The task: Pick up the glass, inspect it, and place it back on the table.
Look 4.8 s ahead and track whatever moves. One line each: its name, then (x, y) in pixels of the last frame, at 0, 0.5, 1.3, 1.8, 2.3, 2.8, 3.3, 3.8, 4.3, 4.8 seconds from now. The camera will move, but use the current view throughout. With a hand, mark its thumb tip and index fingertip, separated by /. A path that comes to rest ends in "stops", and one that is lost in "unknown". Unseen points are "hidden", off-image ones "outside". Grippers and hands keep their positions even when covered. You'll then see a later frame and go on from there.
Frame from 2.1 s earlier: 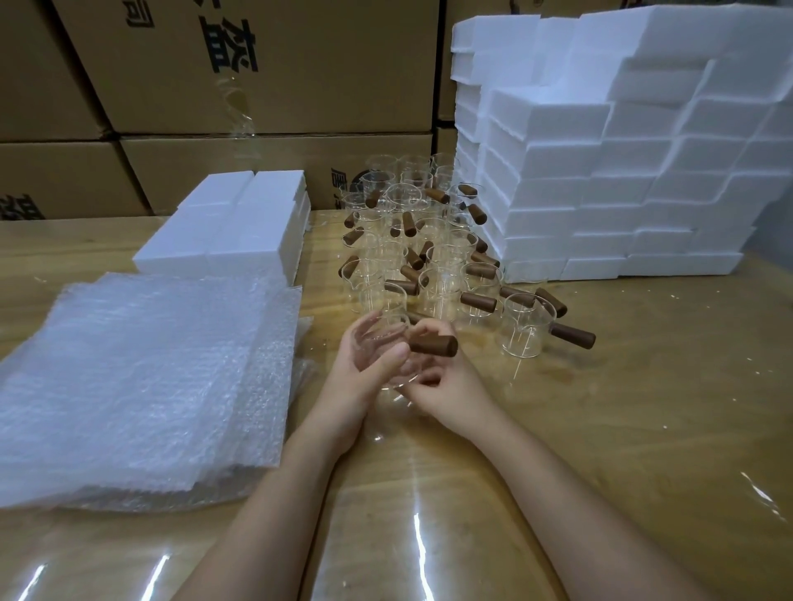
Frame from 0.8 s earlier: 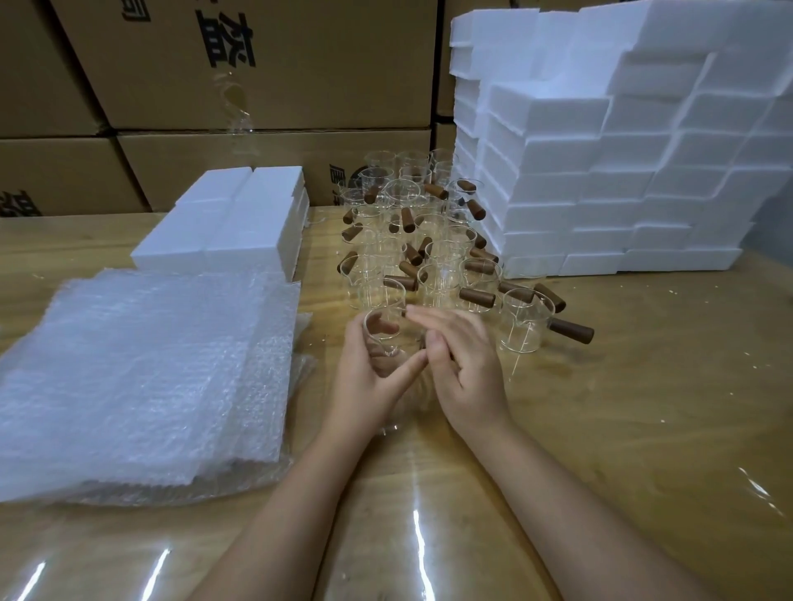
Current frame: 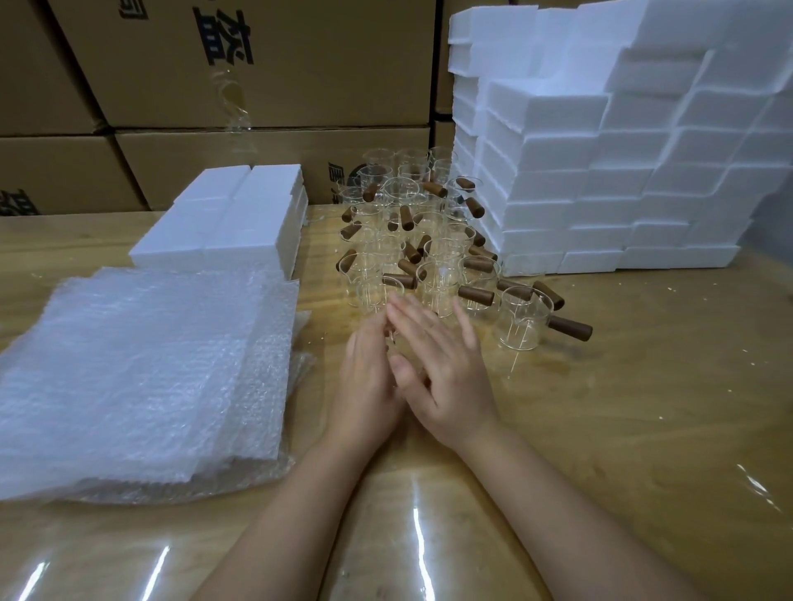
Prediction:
glass cup with wooden handle: (390, 337) (372, 328) (398, 354) (371, 335) (384, 349) (407, 352) (410, 340) (430, 331) (412, 349) (410, 364)
left hand: (418, 352)/(403, 305) (406, 343)/(358, 300) (419, 356)/(409, 308) (407, 345)/(366, 300) (408, 346)/(403, 325) (443, 373)/(410, 308) (413, 338)/(373, 290) (406, 345)/(395, 302) (420, 375)/(393, 353) (364, 314)/(351, 296)
right hand: (397, 344)/(389, 303) (415, 330)/(397, 302) (408, 340)/(396, 334) (394, 344)/(383, 311) (394, 350)/(379, 308) (437, 319)/(415, 298) (408, 331)/(414, 292) (405, 347)/(442, 270) (405, 364)/(418, 298) (403, 363)/(409, 302)

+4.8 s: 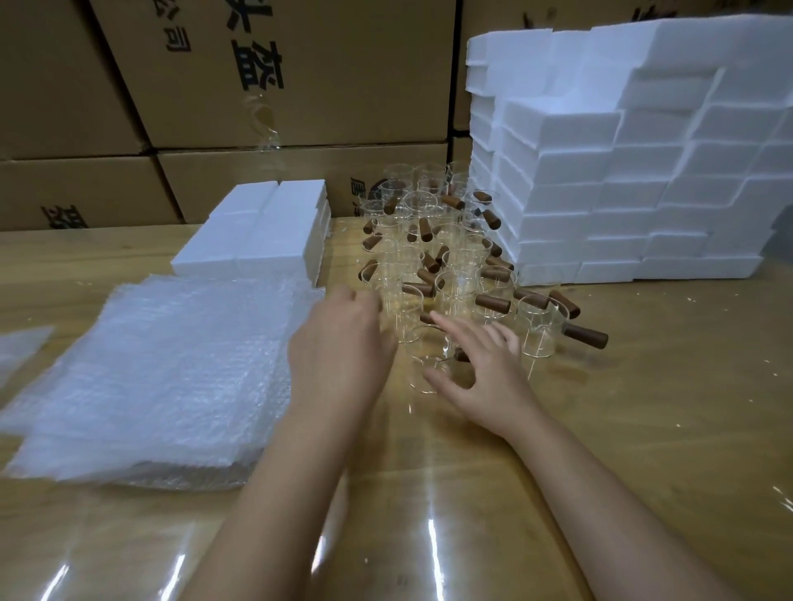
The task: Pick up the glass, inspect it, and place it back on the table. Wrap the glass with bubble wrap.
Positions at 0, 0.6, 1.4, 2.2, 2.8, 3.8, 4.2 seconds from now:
bubble wrap bag: (180, 369) (226, 365) (398, 283) (419, 333) (408, 309) (419, 358) (403, 333)
left hand: (386, 319)/(374, 302) (219, 315)/(223, 337) (410, 333)/(449, 338) (345, 325)/(332, 295) (364, 291)/(345, 200) (421, 263)/(408, 292) (368, 275)/(372, 278)
right hand: (423, 365)/(428, 308) (426, 360)/(432, 311) (532, 285)/(479, 307) (481, 320)/(479, 309) (482, 293)/(476, 288) (409, 289)/(404, 246) (422, 269)/(412, 264)

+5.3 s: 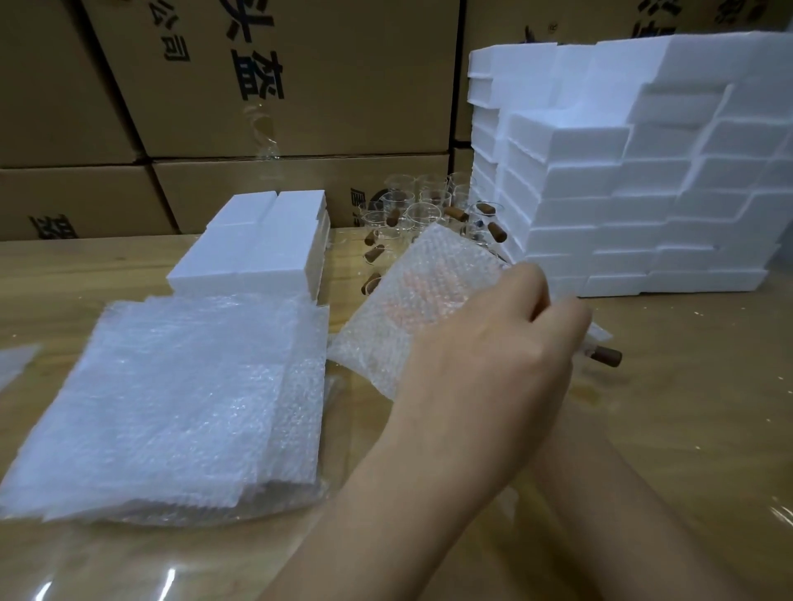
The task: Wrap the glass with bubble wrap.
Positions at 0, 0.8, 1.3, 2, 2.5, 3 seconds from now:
glass cup with wooden handle: hidden hidden hidden (458, 369) (478, 358) (477, 317)
bubble wrap bag: (415, 304) (398, 310) (428, 374) (386, 359) (390, 361) (425, 415)
left hand: (519, 342)/(535, 342) (517, 320)/(533, 316) (399, 259)/(404, 255) (343, 238)/(348, 241) (330, 248)/(337, 250) (388, 277)/(400, 294)

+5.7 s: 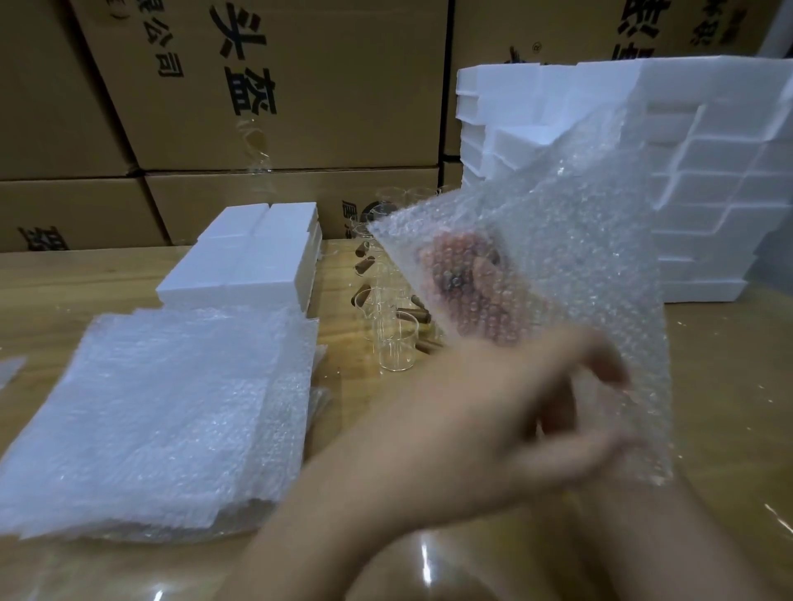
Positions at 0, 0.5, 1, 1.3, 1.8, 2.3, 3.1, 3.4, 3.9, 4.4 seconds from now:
glass cup with wooden handle: hidden (428, 330) (404, 341) (412, 353) (415, 344) (408, 337) (386, 343) (401, 346) (430, 353) (397, 325)
bubble wrap bag: hidden (511, 334) (443, 319) (477, 367) (468, 388) (426, 353) (406, 349) (403, 327) (445, 352) (405, 313)

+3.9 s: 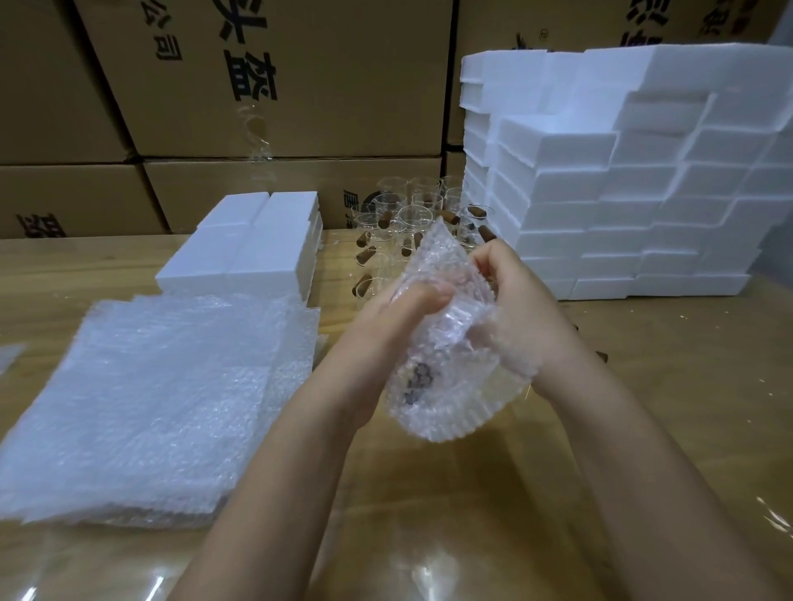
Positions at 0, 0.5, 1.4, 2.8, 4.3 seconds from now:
glass cup with wooden handle: (434, 341) (400, 314) (388, 294) (394, 296) (449, 285)
bubble wrap bag: (449, 341) (409, 301) (386, 274) (388, 283) (449, 281)
left hand: (461, 295)/(480, 301) (376, 251)/(427, 253) (362, 248)/(415, 261) (369, 244)/(396, 240) (450, 301)/(416, 239)
right hand: (435, 298)/(455, 279) (460, 248)/(468, 252) (381, 334)/(387, 284) (428, 266)/(416, 276) (466, 288)/(471, 253)

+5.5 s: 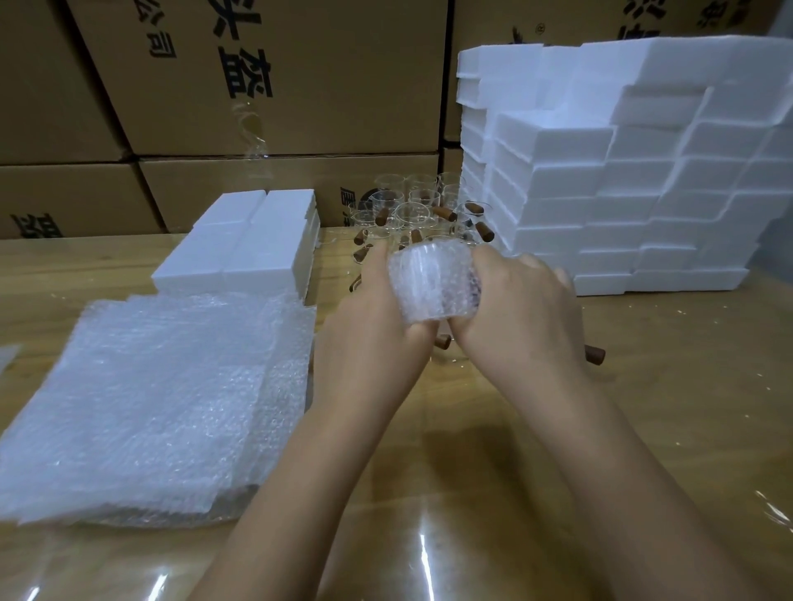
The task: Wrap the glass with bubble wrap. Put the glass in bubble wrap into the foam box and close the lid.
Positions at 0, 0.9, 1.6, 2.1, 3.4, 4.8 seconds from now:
glass cup with wooden handle: (435, 283) (453, 313) (432, 368) (420, 372) (428, 370) (397, 338)
bubble wrap bag: (435, 280) (453, 309) (434, 367) (420, 370) (430, 367) (402, 332)
white foam box tray: (554, 136) (554, 136) (554, 136) (554, 136) (551, 127) (477, 325)
left hand: (423, 302)/(395, 239) (480, 368)/(446, 245) (466, 392)/(420, 340) (446, 394)/(417, 347) (459, 394)/(422, 343) (430, 358)/(370, 304)
right hand: (448, 290)/(469, 279) (462, 280)/(479, 298) (497, 349)/(436, 351) (422, 402)/(409, 371) (543, 149)/(566, 119) (523, 374)/(521, 362)

